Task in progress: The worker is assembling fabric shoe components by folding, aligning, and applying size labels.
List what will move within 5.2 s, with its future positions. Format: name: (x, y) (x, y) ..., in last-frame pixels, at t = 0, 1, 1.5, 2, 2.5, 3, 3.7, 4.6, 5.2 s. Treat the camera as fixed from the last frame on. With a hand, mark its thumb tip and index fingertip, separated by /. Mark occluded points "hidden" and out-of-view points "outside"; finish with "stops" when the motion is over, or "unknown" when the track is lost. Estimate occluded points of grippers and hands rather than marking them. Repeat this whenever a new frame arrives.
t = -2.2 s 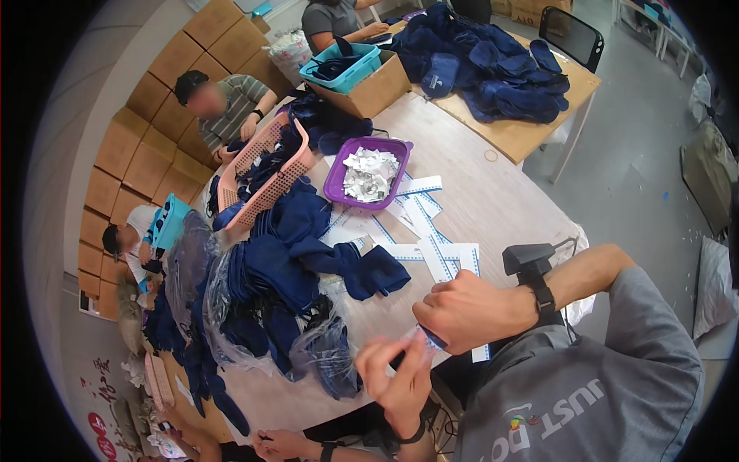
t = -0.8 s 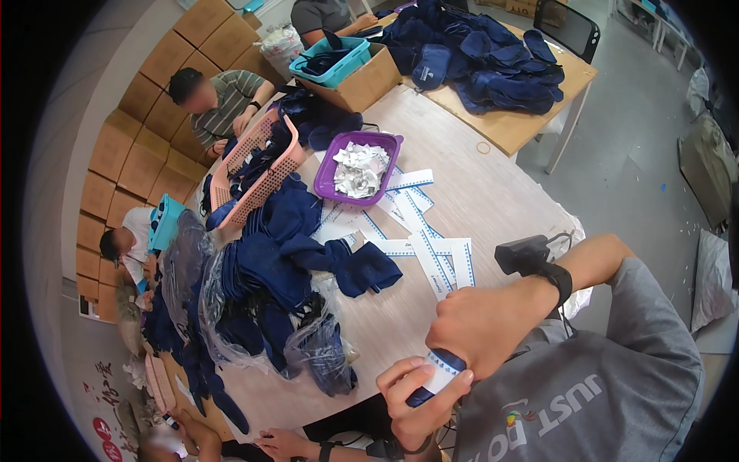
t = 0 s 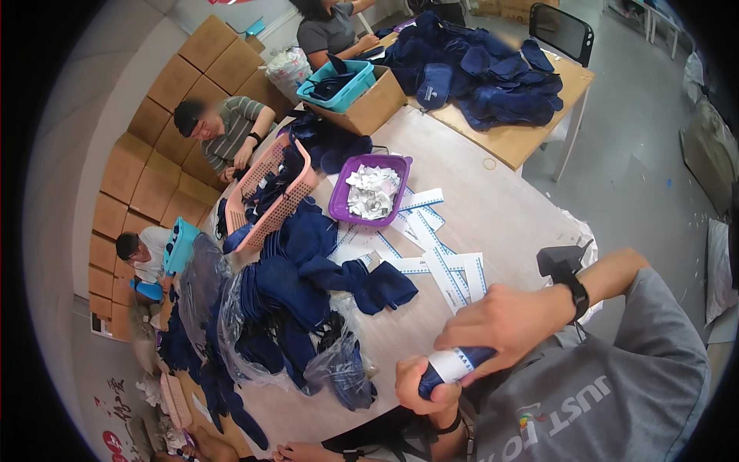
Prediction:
rolled navy socks with white paper band: (453, 366) (508, 309) (517, 280) (541, 286) (552, 288) (548, 295) (543, 313) (544, 290) (528, 302)
left hand: (435, 386)/(418, 361) (479, 304)/(478, 295) (514, 309)/(487, 283) (542, 322)/(487, 277) (541, 316)/(487, 266) (547, 321)/(515, 291) (545, 326)/(549, 331) (546, 305)/(501, 274) (490, 301)/(498, 277)
right hand: (466, 374)/(453, 345) (515, 330)/(494, 290) (516, 294)/(501, 267) (554, 307)/(527, 273) (552, 309)/(540, 274) (552, 319)/(527, 284) (554, 340)/(523, 298) (543, 315)/(537, 262) (541, 311)/(541, 261)

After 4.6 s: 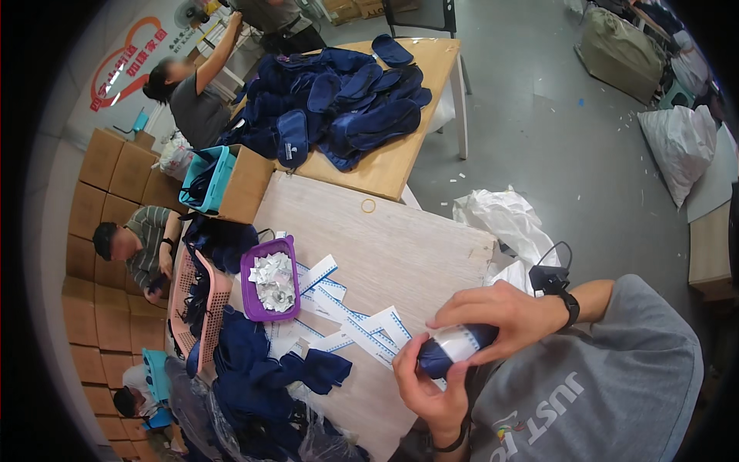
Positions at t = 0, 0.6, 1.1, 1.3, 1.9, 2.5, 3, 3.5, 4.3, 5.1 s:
rolled navy socks with white paper band: (456, 345) (443, 364) (444, 371) (444, 371) (450, 346) (505, 329) (511, 244) hidden hidden hidden
flat navy sock: (324, 370) (324, 370) (324, 370) (324, 370) (324, 370) (324, 370) (324, 370) (324, 370) (309, 368) (375, 365)
white paper label strips with blue edging: (378, 336) (378, 336) (378, 336) (378, 336) (378, 336) (378, 336) (391, 324) (351, 318) (320, 287) (320, 287)
left hand: (462, 362)/(407, 343) (407, 371)/(415, 332) (408, 374)/(417, 331) (407, 375)/(416, 332) (437, 357)/(424, 342) (432, 349)/(425, 351) (424, 345)/(387, 332) (419, 351)/(400, 340) (392, 399)/(380, 396) (379, 396)/(373, 378)
right hand: (467, 368)/(434, 328) (455, 377)/(425, 345) (457, 383)/(427, 354) (457, 383)/(426, 354) (467, 360)/(446, 332) (497, 338)/(519, 329) (516, 252)/(523, 242) (447, 319)/(432, 302) (310, 367)/(303, 359) (348, 363)/(354, 360)

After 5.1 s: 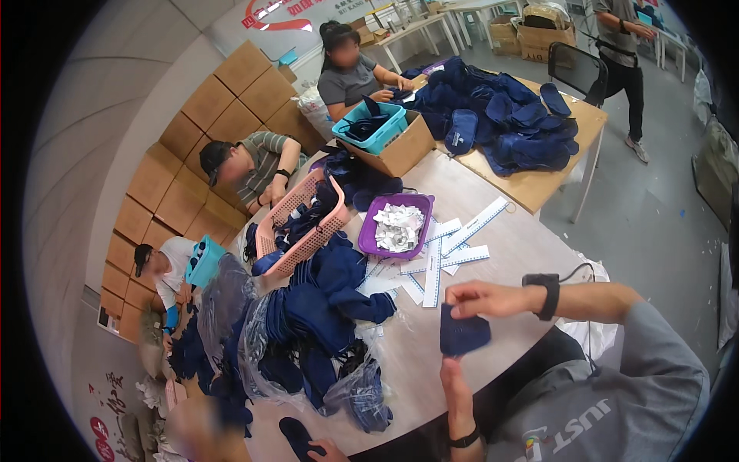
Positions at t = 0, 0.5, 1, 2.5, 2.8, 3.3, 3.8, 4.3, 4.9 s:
flat navy sock: (463, 330) (452, 331) (448, 348) (453, 332) (458, 323) stops
flat navy sock: (369, 306) (369, 306) (360, 307) (496, 296) (498, 299) (487, 312) (485, 315) (493, 337) (488, 308)
left hand: (449, 360)/(448, 346) (454, 348)/(426, 337) (502, 379)/(480, 360) (488, 381)/(478, 370) (516, 347)/(507, 332) (528, 365)/(521, 353) (524, 365)/(517, 341) (484, 377)/(469, 373) (505, 357)/(503, 341)
right hand: (452, 312)/(455, 313) (478, 320)/(485, 303) (385, 323)/(385, 302) (493, 271)/(469, 240) (488, 272)/(494, 251) (465, 292)/(460, 275) (463, 324)/(450, 292) (504, 312)/(487, 306) (473, 298)/(476, 288)

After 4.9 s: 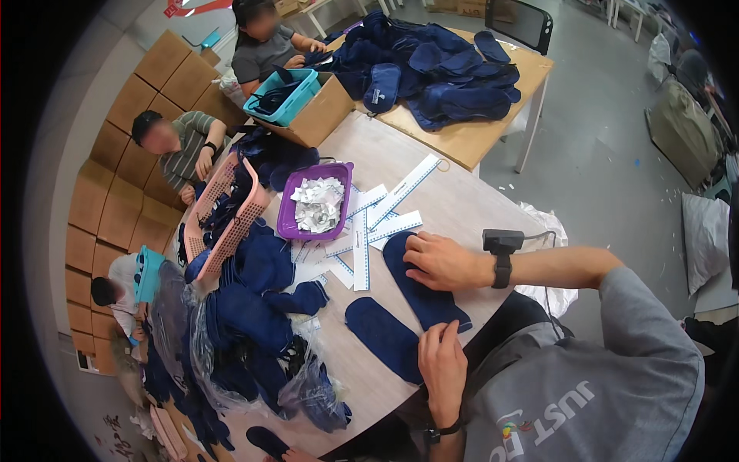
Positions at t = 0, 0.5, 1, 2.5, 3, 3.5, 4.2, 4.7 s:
flat navy sock: (427, 289) (420, 296) (422, 293) (416, 295) (434, 342) (445, 341) (442, 310) (430, 308)
left hand: (458, 336)/(453, 319) (426, 362)/(427, 352) (442, 336)/(438, 314) (410, 349)/(396, 337) (431, 381)/(396, 367) (408, 334)/(407, 331) (372, 372)/(390, 353) (467, 385)/(452, 368)
right hand: (411, 274)/(413, 263) (418, 286)/(408, 263) (402, 284)/(401, 270) (422, 296)/(401, 262) (445, 319)/(437, 315) (428, 318)/(440, 332) (468, 272)/(460, 269) (417, 268)/(419, 249)

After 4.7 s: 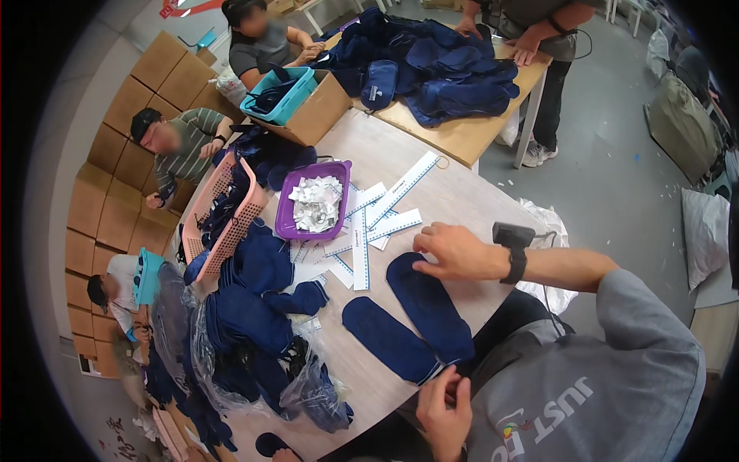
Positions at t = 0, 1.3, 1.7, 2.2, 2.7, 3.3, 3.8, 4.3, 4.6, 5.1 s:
flat navy sock: (431, 307) (424, 300) (422, 302) (439, 306) (439, 302) (452, 348) (437, 299) (433, 296) (430, 296) (423, 301)
left hand: (469, 384)/(453, 368) (479, 330)/(462, 308) (480, 331)/(455, 312) (486, 342)/(465, 329) (469, 345)/(451, 333) (437, 376)/(414, 371) (456, 360)/(440, 347) (461, 334)/(457, 323) (459, 329)/(446, 321) (452, 331)/(438, 302)
right hand: (417, 267)/(420, 248) (410, 297)/(390, 270) (402, 307)/(386, 287) (426, 306)/(408, 275) (495, 330)/(492, 319) (470, 303)/(452, 289) (418, 251)/(415, 239) (414, 291)/(407, 281) (411, 262)/(412, 243) (397, 274)/(397, 255)

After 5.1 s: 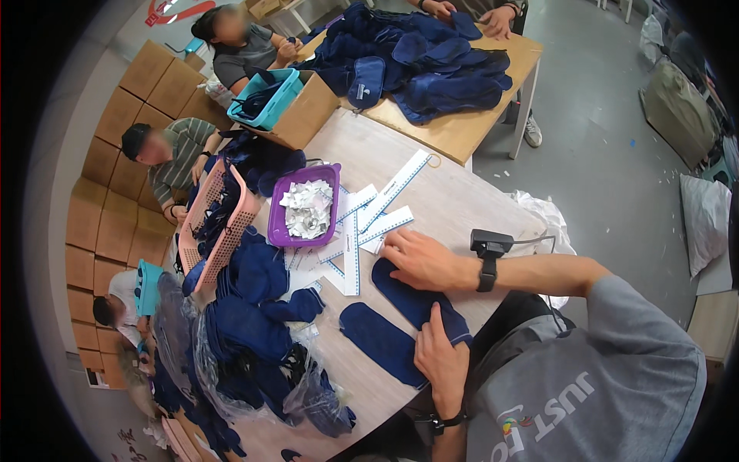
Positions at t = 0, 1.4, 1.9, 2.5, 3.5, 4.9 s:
flat navy sock: (419, 304) (432, 304) (428, 309) (432, 325) (430, 308) (430, 316)
left hand: (449, 332)/(434, 304) (475, 335)/(458, 310) (471, 340)/(469, 319) (435, 373)/(410, 368) (460, 350)/(461, 342) (429, 384)/(420, 365)
right hand: (391, 276)/(391, 258) (397, 304)/(373, 279) (401, 287)/(371, 270) (434, 273)/(425, 269) (393, 299)/(369, 277) (354, 299)/(368, 281)

